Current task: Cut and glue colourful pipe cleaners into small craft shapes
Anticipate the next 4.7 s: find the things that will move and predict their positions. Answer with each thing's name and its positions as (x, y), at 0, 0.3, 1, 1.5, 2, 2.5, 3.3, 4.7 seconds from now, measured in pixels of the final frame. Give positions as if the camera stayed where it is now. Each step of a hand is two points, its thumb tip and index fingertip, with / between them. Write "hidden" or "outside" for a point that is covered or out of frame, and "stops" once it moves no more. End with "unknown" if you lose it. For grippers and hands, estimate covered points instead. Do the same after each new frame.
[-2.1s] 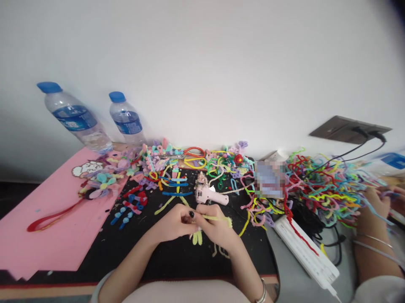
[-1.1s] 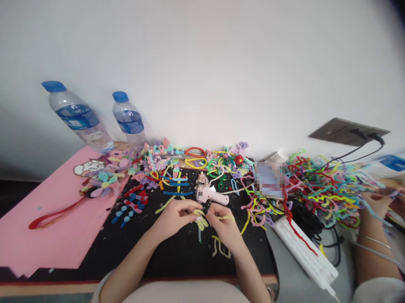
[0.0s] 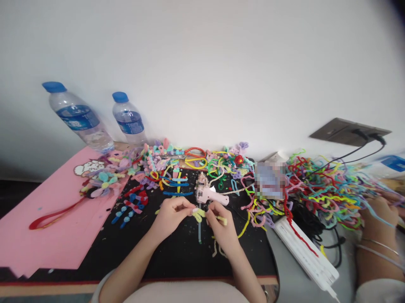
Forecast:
pale yellow pipe cleaner: (199, 214) (200, 216) (184, 197) (181, 195) (181, 196) (190, 207) (200, 201) (196, 211)
left hand: (195, 208)/(195, 211) (198, 212)/(199, 211) (191, 199)/(193, 199) (191, 198)/(191, 195) (192, 197)/(189, 204) (201, 214)/(194, 220) (200, 208)/(197, 214) (200, 210)/(193, 222)
right hand: (206, 209)/(211, 219) (205, 209)/(207, 217) (195, 205)/(193, 203) (195, 205)/(194, 209) (195, 204)/(195, 212) (201, 201)/(209, 215) (207, 193)/(212, 208) (200, 203)/(205, 217)

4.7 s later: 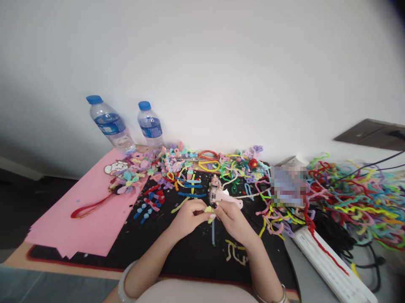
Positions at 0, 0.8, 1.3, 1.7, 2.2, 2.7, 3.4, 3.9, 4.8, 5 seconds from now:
pale yellow pipe cleaner: (210, 213) (207, 225) (206, 226) (208, 223) (207, 227) (200, 209) (192, 195) (185, 191) (172, 154) (174, 159)
scissors with red and yellow handles: (203, 160) (203, 160) (203, 160) (203, 160) (203, 160) (203, 160) (212, 161) (215, 167) (236, 177) (232, 182)
left hand: (215, 212)/(208, 224) (214, 222)/(208, 224) (214, 219)/(206, 226) (215, 217)/(210, 222) (218, 231)/(209, 244) (209, 203)/(208, 213) (201, 193)/(202, 201) (194, 186)/(195, 189) (178, 152)/(183, 151) (178, 157)/(183, 156)
right hand: (214, 205)/(220, 220) (214, 211)/(222, 220) (214, 212)/(224, 224) (216, 209)/(224, 225) (215, 220)/(223, 230) (223, 173)/(217, 169) (216, 166)/(218, 160) (219, 170)/(222, 162) (236, 184)/(238, 179) (233, 190)/(235, 186)

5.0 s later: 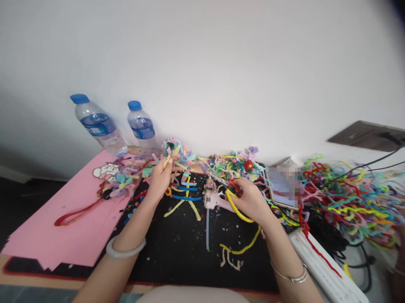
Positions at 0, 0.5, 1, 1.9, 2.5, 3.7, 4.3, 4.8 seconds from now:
pale yellow pipe cleaner: (167, 161) (174, 170) (187, 194) (185, 194) (188, 204) (188, 195) (188, 198) (189, 206)
scissors with red and yellow handles: (227, 185) (224, 193) (215, 202) (216, 194) (208, 202) (215, 203) (215, 208) (213, 212)
left hand: (172, 159)/(177, 158) (184, 169)/(187, 176) (196, 200)/(189, 205) (192, 198)/(185, 204) (195, 204)/(188, 209) (197, 197)/(191, 203) (197, 201)/(187, 206) (197, 205)/(184, 211)
right hand: (228, 193)/(230, 188) (227, 200)/(228, 196) (220, 212)/(222, 207) (219, 202)/(225, 201) (209, 216)/(216, 206) (215, 211)/(218, 199) (216, 216)/(220, 212) (217, 221)/(222, 217)

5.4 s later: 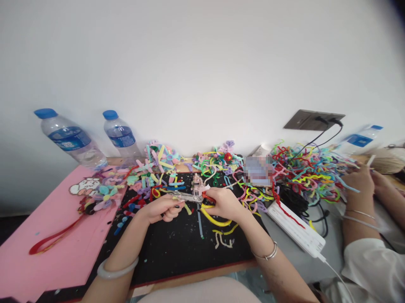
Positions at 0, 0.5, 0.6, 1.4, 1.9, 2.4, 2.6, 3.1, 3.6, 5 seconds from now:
pale yellow pipe cleaner: (178, 201) (177, 193) (177, 194) (192, 192) (191, 187) (183, 180) (185, 182) (180, 181) stops
scissors with red and yellow handles: (200, 200) (213, 169) (213, 165) (200, 179) (204, 176) (209, 172) (216, 177) (198, 208) (197, 205) (201, 202)
left hand: (186, 201)/(174, 208) (182, 194)/(186, 197) (180, 191)/(189, 193) (195, 195)/(194, 196) (190, 189)/(188, 189) (181, 183)/(180, 185) (181, 183)/(173, 188) (178, 183)/(170, 188) (180, 187)/(176, 192) (179, 183)/(178, 180)
right hand: (205, 207)/(208, 203) (216, 174)/(215, 168) (218, 170)/(218, 164) (198, 192)/(200, 187) (203, 189)/(203, 182) (207, 183)/(210, 178) (207, 186)/(213, 188) (196, 212)/(205, 226) (193, 208)/(203, 222) (200, 200)/(203, 219)

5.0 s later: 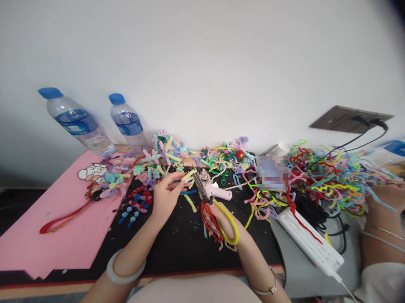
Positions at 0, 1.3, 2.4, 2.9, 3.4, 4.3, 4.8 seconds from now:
pale yellow pipe cleaner: (189, 177) (188, 177) (177, 170) (186, 175) (192, 178) (181, 194) (176, 203)
left hand: (186, 179)/(185, 176) (182, 179)/(183, 180) (173, 172)/(172, 170) (178, 177)/(179, 175) (183, 181)/(185, 180) (179, 198)/(175, 205) (177, 204)/(175, 198)
right hand: (208, 201)/(208, 220) (213, 201)/(213, 221) (225, 201)/(210, 222) (218, 198)/(203, 224) (221, 197)/(211, 225) (221, 195)/(217, 222) (217, 200)/(215, 227)

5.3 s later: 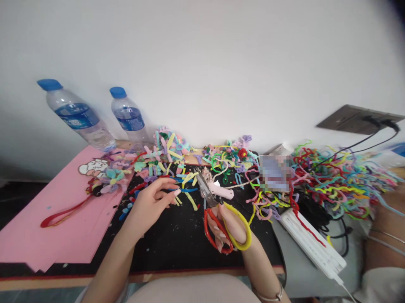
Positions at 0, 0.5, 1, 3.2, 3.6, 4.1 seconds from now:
pale yellow pipe cleaner: (177, 195) (185, 182) (187, 182) (176, 202) (177, 202) (178, 199)
scissors with red and yellow handles: (212, 201) (209, 206) (210, 204) (240, 189) (225, 167) (220, 154)
left hand: (178, 191)/(177, 184) (183, 180)/(183, 180) (186, 184)/(185, 180) (171, 195)/(174, 191) (175, 193)/(178, 190) (181, 192)/(183, 191)
right hand: (218, 199)/(215, 227) (215, 203)/(211, 231) (216, 203)/(212, 231) (236, 193)/(239, 207) (234, 173)/(228, 166) (232, 158)/(223, 152)

